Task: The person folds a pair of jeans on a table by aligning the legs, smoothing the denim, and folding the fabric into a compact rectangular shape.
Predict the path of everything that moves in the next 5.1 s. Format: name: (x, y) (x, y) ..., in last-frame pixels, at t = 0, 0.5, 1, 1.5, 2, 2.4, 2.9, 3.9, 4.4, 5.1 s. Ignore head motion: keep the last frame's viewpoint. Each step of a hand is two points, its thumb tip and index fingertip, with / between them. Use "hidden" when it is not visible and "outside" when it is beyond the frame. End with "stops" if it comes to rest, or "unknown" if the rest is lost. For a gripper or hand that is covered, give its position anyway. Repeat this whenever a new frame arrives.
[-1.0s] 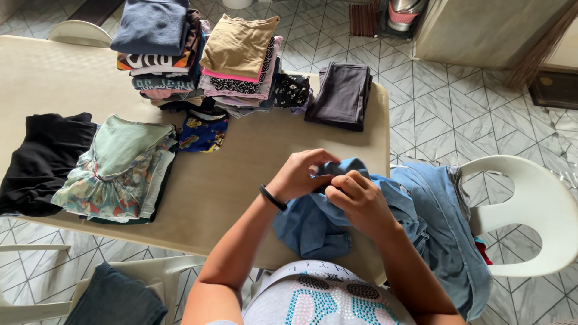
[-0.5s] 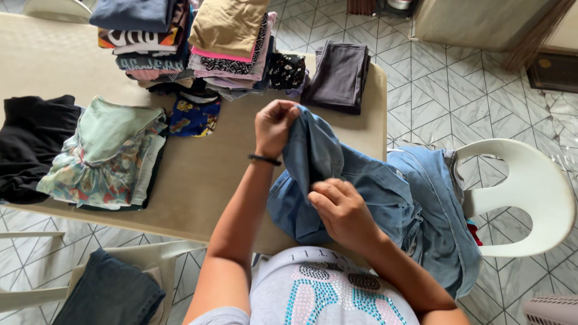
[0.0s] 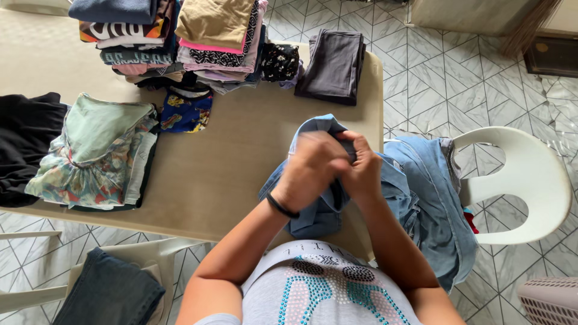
light blue jeans: (348, 185) (337, 176) (327, 177) (337, 170) (349, 183) (349, 177) (312, 151) (305, 170) (318, 173) (334, 173)
left hand: (333, 161)/(334, 147) (315, 162)/(312, 150) (284, 132)/(278, 126) (248, 151)/(237, 146) (304, 203)/(309, 196) (299, 222)/(303, 217) (255, 182)/(254, 150) (216, 151)/(213, 143) (240, 166)/(221, 176) (222, 147)/(215, 151)
right hand: (333, 149)/(341, 136) (334, 148)/(340, 138) (339, 162)/(338, 157) (378, 148)/(382, 148) (321, 176)/(320, 172) (315, 222)/(284, 212) (275, 194)/(266, 181) (293, 161)/(297, 140) (309, 166)/(321, 142) (354, 162)/(370, 149)

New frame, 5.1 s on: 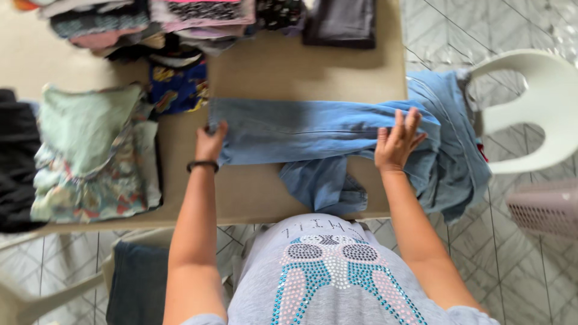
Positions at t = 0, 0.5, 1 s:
light blue jeans: (357, 140) (371, 134) (371, 147)
left hand: (224, 123)/(215, 126) (322, 128)/(304, 93) (344, 145)/(342, 131)
right hand: (379, 128)/(397, 111) (424, 129)/(427, 118) (307, 209)/(297, 199)

